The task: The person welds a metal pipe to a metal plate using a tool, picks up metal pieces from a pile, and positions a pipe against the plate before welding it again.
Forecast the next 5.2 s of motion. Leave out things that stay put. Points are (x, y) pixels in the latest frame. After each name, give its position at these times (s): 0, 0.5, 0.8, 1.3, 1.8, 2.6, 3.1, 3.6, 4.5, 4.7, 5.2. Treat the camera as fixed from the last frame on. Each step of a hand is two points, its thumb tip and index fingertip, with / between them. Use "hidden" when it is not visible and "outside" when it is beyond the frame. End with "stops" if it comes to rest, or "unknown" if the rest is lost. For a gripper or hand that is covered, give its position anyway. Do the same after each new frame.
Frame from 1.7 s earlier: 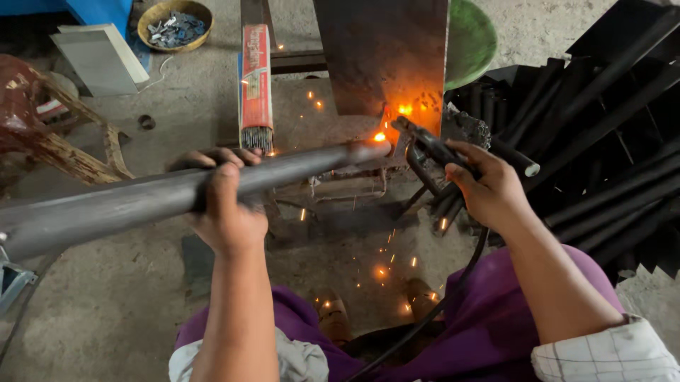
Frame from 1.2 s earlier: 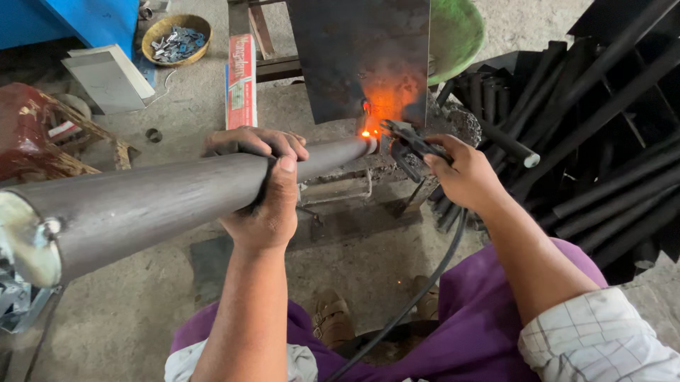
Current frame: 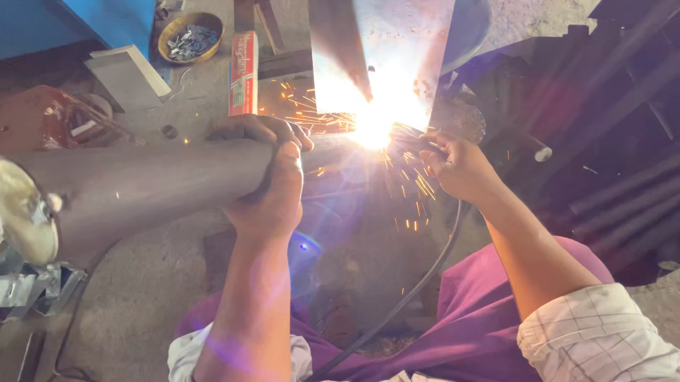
metal pipe with plate blade (hoe): (255, 168) (255, 120) (255, 75) (279, 41) (373, 32) (375, 52) (325, 66) (316, 75) stops
welding electrode holder with cable: (416, 144) (413, 150) (414, 151) (409, 152) (405, 152) (474, 120) (463, 131) (475, 132) (467, 135) (465, 137) (473, 134)
left hand: (294, 149)/(268, 136) (301, 107)/(267, 92) (294, 61)/(267, 42) (295, 41)/(273, 27) (291, 33)/(280, 41) outside outside/(281, 1) (237, 174)/(222, 181) (259, 166)/(250, 161) (255, 186)/(247, 183) outside/(0, 246)
right hand: (426, 155)/(421, 140) (421, 160)/(420, 142) (415, 161)/(417, 144) (408, 164)/(410, 149) (406, 156)/(408, 143) (453, 137)/(457, 126) (448, 155)/(475, 133) (454, 152)/(470, 148) (450, 158)/(471, 143) (450, 159)/(477, 141) (448, 150)/(461, 136)

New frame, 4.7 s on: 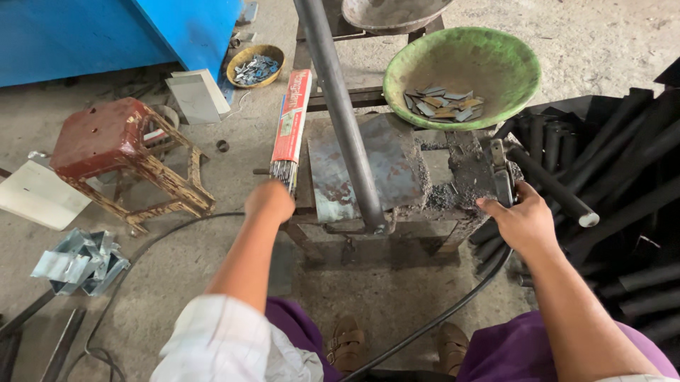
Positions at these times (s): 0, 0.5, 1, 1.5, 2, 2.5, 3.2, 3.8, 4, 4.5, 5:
metal pipe with plate blade (hoe): (344, 122) (344, 122) (344, 122) (344, 122) (344, 122) (344, 122) (344, 122) (373, 108) (403, 90) (311, 178) (282, 182)
welding electrode holder with cable: (501, 183) (510, 181) (458, 197) (460, 200) (470, 193) (470, 193) (604, 182) (589, 179) (588, 183) (501, 199) (472, 213)
welding rod: hidden (137, 283) (369, 215) (352, 237) (354, 226) (353, 224) (521, 96) (484, 119) (486, 126) (423, 153) (399, 168)
left hand: (285, 199)/(279, 196) (39, 245)/(60, 240) (371, 222)/(369, 216) (391, 221)/(395, 209) (401, 205)/(401, 201) (403, 204)/(402, 196) (328, 51)/(297, 38) (332, 4)/outside outside (257, 173)/(232, 159) (243, 151)/(221, 146)
right hand: (481, 202)/(514, 187) (481, 193)/(498, 180) (441, 212)/(455, 202) (445, 213)/(453, 201) (457, 207)/(461, 204) (453, 206)/(460, 196) (592, 178)/(598, 174) (570, 190)/(582, 168) (560, 194)/(592, 155) (465, 225)/(515, 164) (441, 236)/(477, 179)

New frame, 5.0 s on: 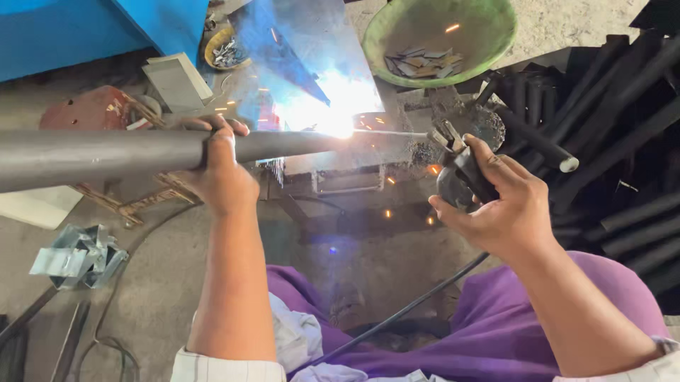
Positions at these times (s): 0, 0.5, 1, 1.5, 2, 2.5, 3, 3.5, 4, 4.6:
metal pipe with plate blade (hoe): (266, 145) (270, 130) (266, 129) (271, 126) (276, 123) (283, 120) (301, 109) (312, 101) (310, 98) (305, 98)
welding electrode holder with cable: (467, 170) (468, 168) (464, 171) (463, 172) (465, 172) (458, 173) (450, 175) (449, 175) (447, 174) (458, 168)
left hand: (223, 132)/(199, 129) (230, 105)/(214, 100) (219, 93)/(204, 91) (223, 86)/(202, 79) (222, 80)/(209, 80) (231, 71)/(215, 72) (242, 45)/(202, 30) (258, 23)/(211, 5) (251, 2)/(195, 0) (246, 6)/(199, 3)
right hand: (438, 198)/(469, 133) (437, 199)/(472, 134) (435, 200)/(467, 136) (431, 202)/(465, 136) (434, 199)/(465, 136) (428, 202)/(457, 140) (423, 210)/(451, 147) (421, 209)/(446, 149) (421, 210)/(446, 150) (427, 197)/(460, 142)

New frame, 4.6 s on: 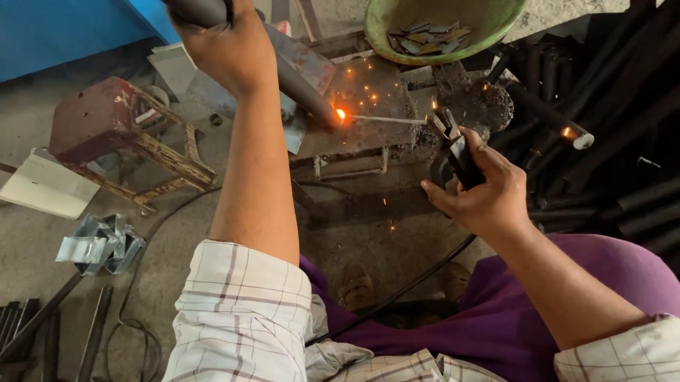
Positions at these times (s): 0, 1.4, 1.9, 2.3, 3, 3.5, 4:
metal pipe with plate blade (hoe): (293, 85) (291, 83) (294, 95) (240, 142) (309, 169) (342, 173) (343, 172)
welding electrode holder with cable: (460, 154) (460, 152) (500, 129) (532, 139) (403, 101) (377, 104) (364, 116)
welding rod: (389, 119) (392, 117) (422, 87) (432, 88) (317, 94) (306, 105) (298, 111)
left hand: outside outside (241, 10)/(198, 8) (280, 126)/(254, 119) (352, 253)/(348, 225) (379, 276)/(391, 266) (379, 272)/(393, 259)
right hand: (428, 184)/(462, 126) (428, 182)/(458, 124) (460, 155)/(503, 106) (494, 176)/(547, 116) (385, 153)/(412, 72) (368, 155)/(378, 77) (355, 160)/(356, 88)

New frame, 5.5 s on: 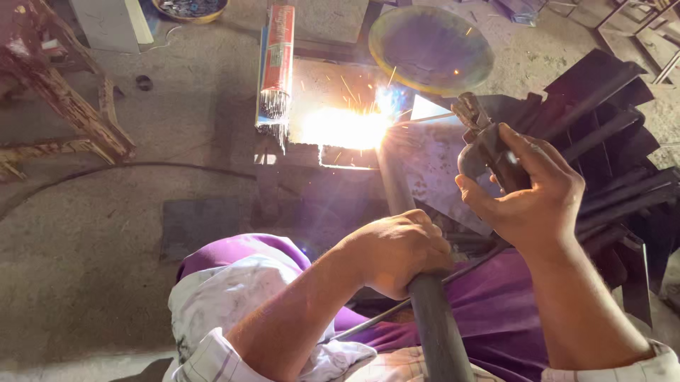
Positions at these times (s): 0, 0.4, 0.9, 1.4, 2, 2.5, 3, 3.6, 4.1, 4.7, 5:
metal pipe with plate blade (hoe): (398, 191) (398, 188) (397, 189) (388, 186) (388, 183) (388, 182) (386, 177) (382, 173) (377, 171) (373, 162) (373, 163)
welding electrode holder with cable: (494, 151) (497, 148) (511, 147) (516, 149) (509, 147) (517, 150) (515, 152) (514, 152) (512, 155) (509, 159) (506, 159)
welding rod: (425, 119) (427, 118) (440, 116) (442, 119) (442, 116) (446, 119) (448, 120) (448, 122) (452, 123) (442, 124) (444, 125)
left hand: (418, 286)/(439, 277) (411, 292)/(448, 272) (413, 292)/(440, 273) (398, 291)/(431, 261) (402, 286)/(429, 261) (400, 287)/(425, 259) (397, 274)/(418, 246) (390, 268)/(407, 241) (386, 273)/(401, 238) (384, 243)/(381, 221) (382, 252)/(383, 226)
right hand: (466, 178)/(505, 128) (468, 176)/(509, 131) (482, 170)/(519, 130) (488, 170)/(526, 132) (484, 170)/(520, 131) (491, 170)/(527, 130) (492, 172)/(526, 134) (489, 174)/(523, 137) (487, 179)/(523, 141) (481, 180)/(518, 142) (479, 184)/(516, 144)

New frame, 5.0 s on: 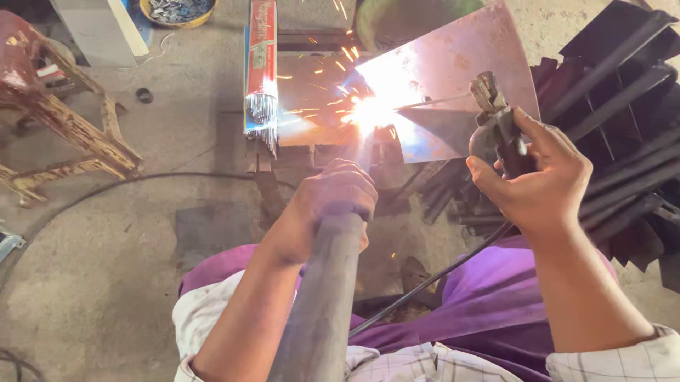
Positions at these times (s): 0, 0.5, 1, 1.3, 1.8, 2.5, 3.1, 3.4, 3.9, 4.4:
metal pipe with plate blade (hoe): (358, 151) (357, 151) (355, 152) (354, 152) (372, 146) hidden outside outside outside outside
welding electrode holder with cable: (501, 132) (502, 140) (498, 142) (498, 144) (532, 136) outside outside outside outside outside
welding rod: (431, 101) (433, 108) (434, 107) (435, 109) (454, 85) outside outside outside outside outside
left hand: (369, 245)/(366, 218) (365, 238)/(361, 216) (360, 235)/(355, 216) (362, 238)/(356, 216) (356, 217)/(352, 199) outside outside outside (603, 180)/(596, 177) (558, 170)/(552, 167)
right hand: (474, 161)/(512, 113) (478, 166)/(513, 124) (472, 168)/(509, 126) (472, 172)/(509, 129) (506, 161)/(546, 117) outside outside outside outside outside

